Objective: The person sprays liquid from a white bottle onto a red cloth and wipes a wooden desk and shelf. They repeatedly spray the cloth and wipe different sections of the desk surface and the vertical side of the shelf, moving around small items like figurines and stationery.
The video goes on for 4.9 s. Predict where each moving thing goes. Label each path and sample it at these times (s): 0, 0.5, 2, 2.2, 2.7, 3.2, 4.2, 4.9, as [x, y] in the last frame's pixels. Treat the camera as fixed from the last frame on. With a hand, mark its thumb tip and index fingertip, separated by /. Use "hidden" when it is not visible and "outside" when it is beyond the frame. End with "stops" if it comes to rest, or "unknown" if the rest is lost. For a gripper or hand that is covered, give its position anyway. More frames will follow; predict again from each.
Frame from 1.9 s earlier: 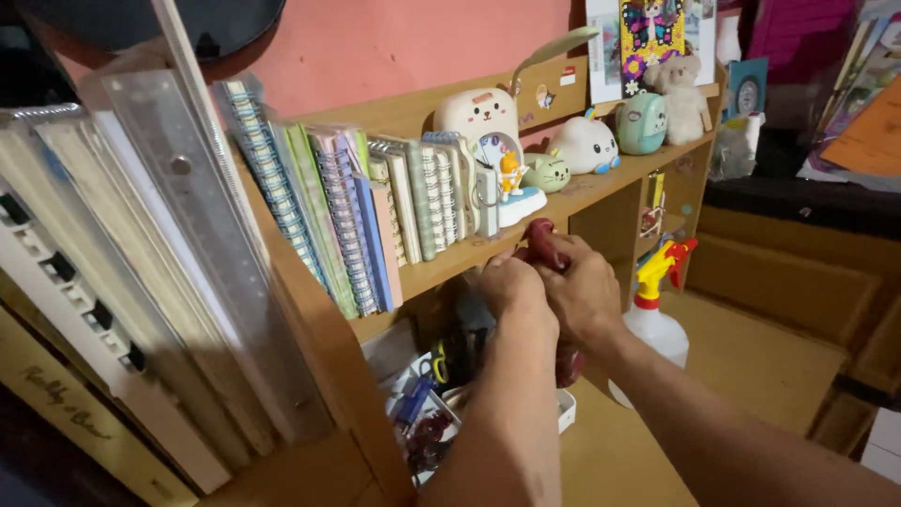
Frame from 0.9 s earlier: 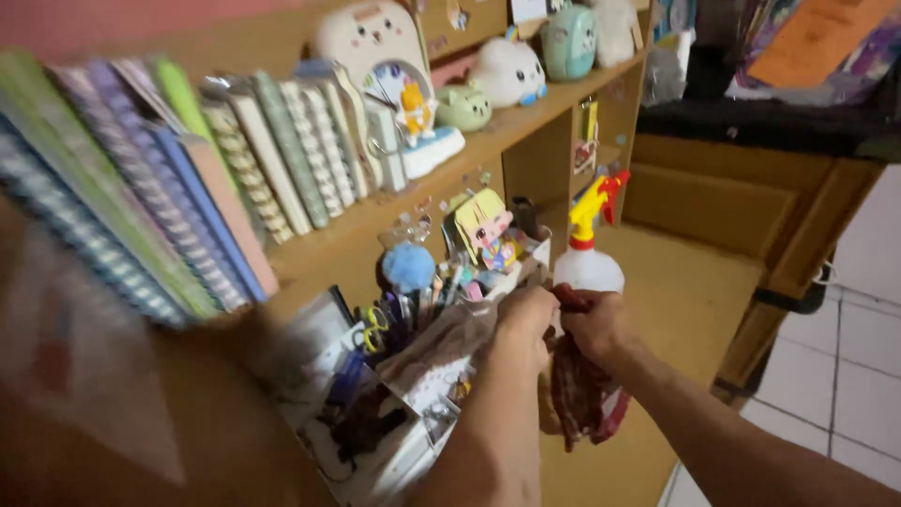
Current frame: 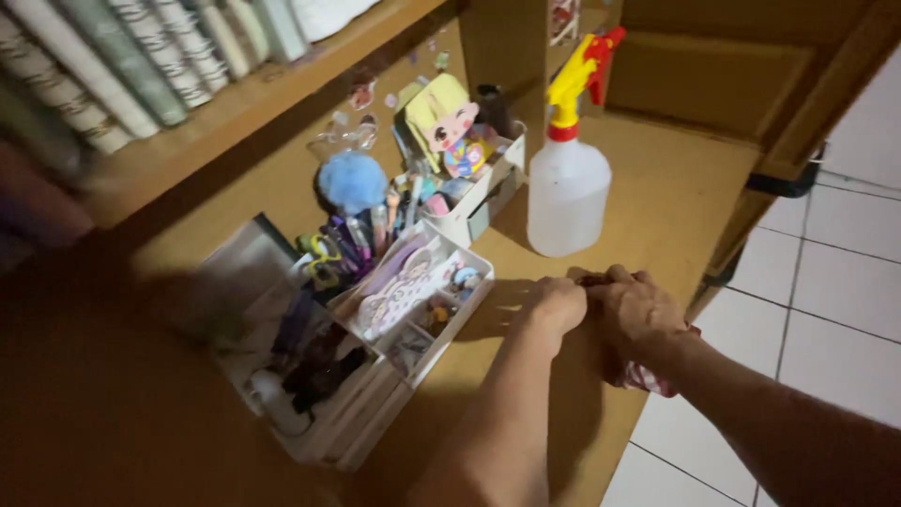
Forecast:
red and white cloth: [633, 352] [650, 343] [655, 121] [646, 119] [649, 110] [637, 131] [654, 303] [641, 300]
white spray bottle with yellow and red trigger: [567, 176] [567, 176] [566, 191] [565, 191] [568, 195] [562, 205] [535, 224] [542, 211]
left hand: [573, 291]/[575, 296] [590, 294]/[596, 276] [577, 112]/[572, 102] [581, 116]/[587, 104] [585, 123]/[578, 115] [567, 131]/[556, 123] [550, 181]/[522, 167] [566, 224]/[492, 199]
right hand: [599, 314]/[581, 295] [607, 308]/[593, 283] [671, 63]/[658, 72] [656, 66]/[643, 67] [656, 54]/[640, 57] [644, 80]/[636, 83] [633, 269]/[628, 244] [623, 293]/[603, 269]

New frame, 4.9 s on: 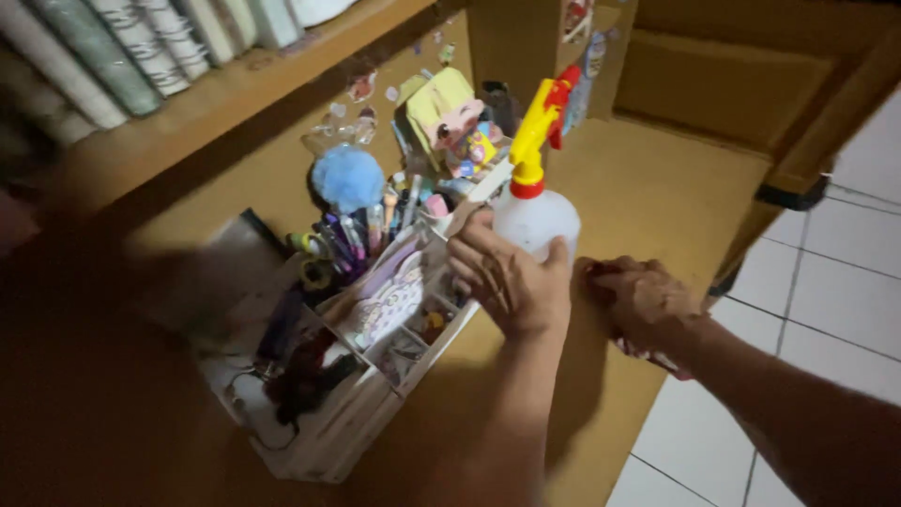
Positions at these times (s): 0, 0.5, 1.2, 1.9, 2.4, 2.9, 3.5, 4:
red and white cloth: [633, 321] [625, 349] [679, 387] [704, 370] [706, 350] [684, 312] [637, 256] [663, 268]
left hand: [558, 242]/[482, 213] [598, 352]/[599, 315] [626, 404]/[625, 365] [643, 382]/[632, 343] [657, 369]/[640, 349] unknown
right hand: [615, 313]/[595, 287] [613, 369]/[592, 333] [653, 372]/[641, 336] [693, 378]/[670, 321] [690, 345]/[661, 300] [650, 309]/[642, 284] [634, 271]/[612, 251] [637, 287]/[626, 260]

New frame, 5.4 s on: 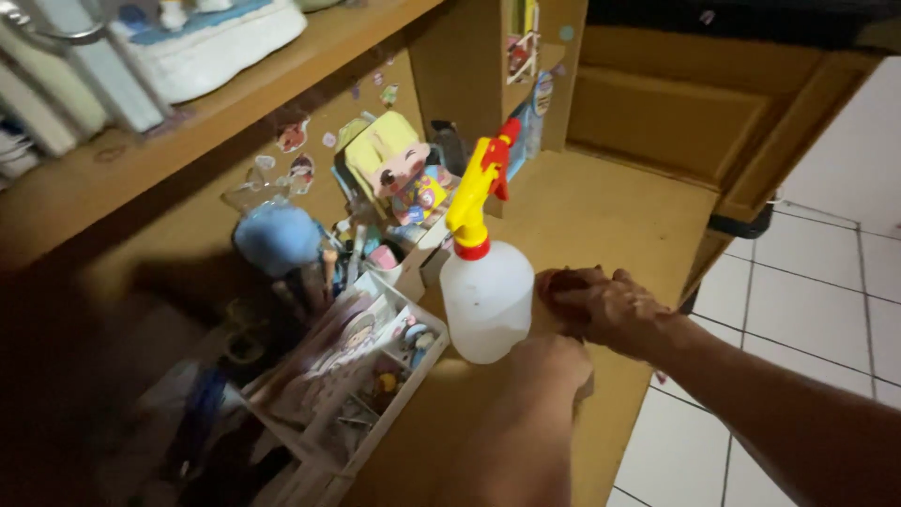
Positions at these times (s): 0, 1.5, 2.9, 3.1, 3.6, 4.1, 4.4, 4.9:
red and white cloth: [574, 296] [554, 402] [561, 370] [551, 342] [599, 383] [654, 373] [645, 342] [593, 362]
right hand: [566, 329]/[553, 297] [556, 438]/[529, 402] [548, 398]/[530, 356] [548, 389]/[531, 335] [617, 465]/[570, 377] [653, 416]/[621, 356] [642, 383]/[619, 327] [598, 410]/[567, 360]

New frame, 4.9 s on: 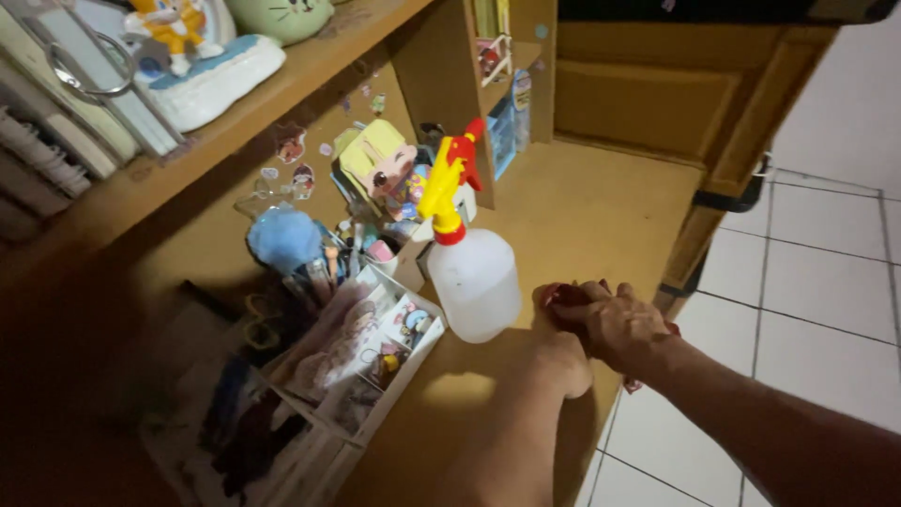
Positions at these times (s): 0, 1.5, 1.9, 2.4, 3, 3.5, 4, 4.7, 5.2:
red and white cloth: [574, 310] [540, 433] [533, 460] [496, 453] [501, 444] [475, 429] [532, 463] [579, 350] [617, 404]
left hand: [603, 343]/[594, 329] [542, 501]/[519, 432] outside/[509, 423] [498, 499]/[481, 446] outside/[492, 439] [489, 476]/[476, 429] outside/[510, 493] [573, 395]/[559, 353] [592, 447]/[578, 365]
right hand: [580, 349]/[553, 310] [536, 496]/[517, 444] outside/[516, 444] outside/[473, 443] [496, 503]/[482, 448] [475, 482]/[459, 440] outside/[512, 481] [585, 397]/[563, 348] [601, 414]/[590, 384]

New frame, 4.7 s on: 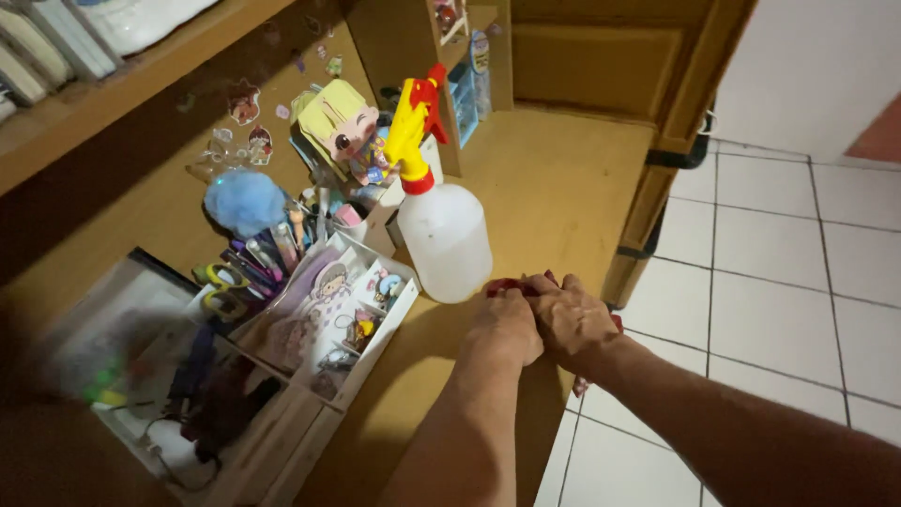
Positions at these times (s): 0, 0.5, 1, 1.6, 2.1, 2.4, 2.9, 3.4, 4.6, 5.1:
red and white cloth: [529, 296] [566, 341] [588, 465] outside [596, 481] [581, 491] [595, 470] [589, 442] [594, 416] [597, 401]
left hand: [527, 338]/[512, 303] [546, 383]/[530, 310] [550, 460]/[557, 408] [554, 474]/[565, 423] [552, 470]/[574, 416] [541, 468]/[563, 415] [537, 451]/[556, 398] [536, 449]/[556, 395] [554, 453]/[559, 389] [559, 426]/[559, 366]
right hand: [537, 338]/[514, 296] [552, 351]/[541, 325] [585, 404]/[579, 384] [586, 453]/[575, 436] [598, 427]/[583, 412] [579, 427]/[568, 409] [592, 412]/[583, 389] [594, 392]/[587, 381] [600, 362]/[595, 338] [598, 345]/[593, 328]

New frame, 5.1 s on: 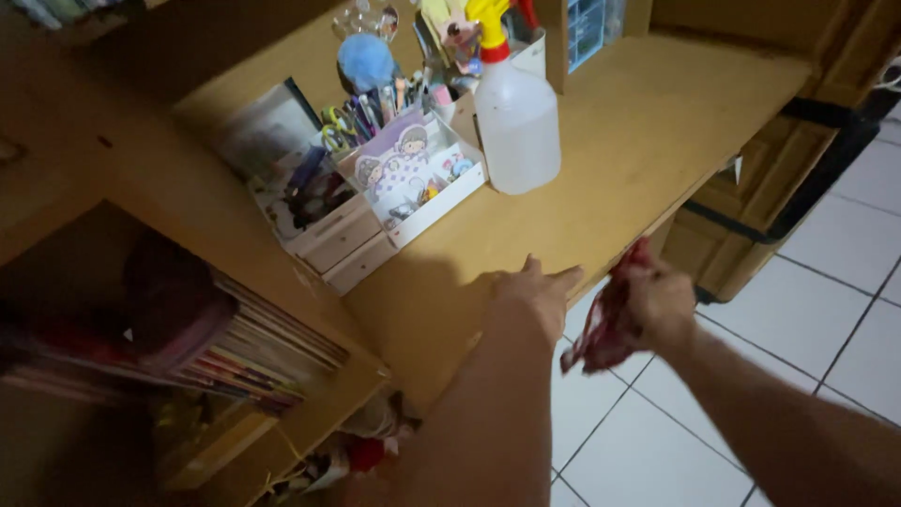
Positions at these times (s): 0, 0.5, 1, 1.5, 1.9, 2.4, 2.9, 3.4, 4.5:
red and white cloth: [611, 318] [605, 327] [560, 351] [540, 362] [532, 368] [511, 390] [508, 388] [514, 380] [466, 414]
left hand: [556, 311]/[578, 266] [553, 317]/[586, 283] [527, 336]/[571, 295] [506, 344]/[568, 285] [497, 344]/[563, 292] [495, 345]/[561, 286] [489, 346]/[558, 280] [487, 345]/[559, 281] [464, 350]/[544, 281]
right hand: [630, 266]/[636, 254] [622, 291]/[631, 274] [580, 318]/[594, 301] [561, 327]/[574, 312] [551, 337]/[565, 321] [537, 349]/[553, 335] [534, 347]/[549, 335] [530, 349]/[546, 338] [495, 374]/[508, 359]

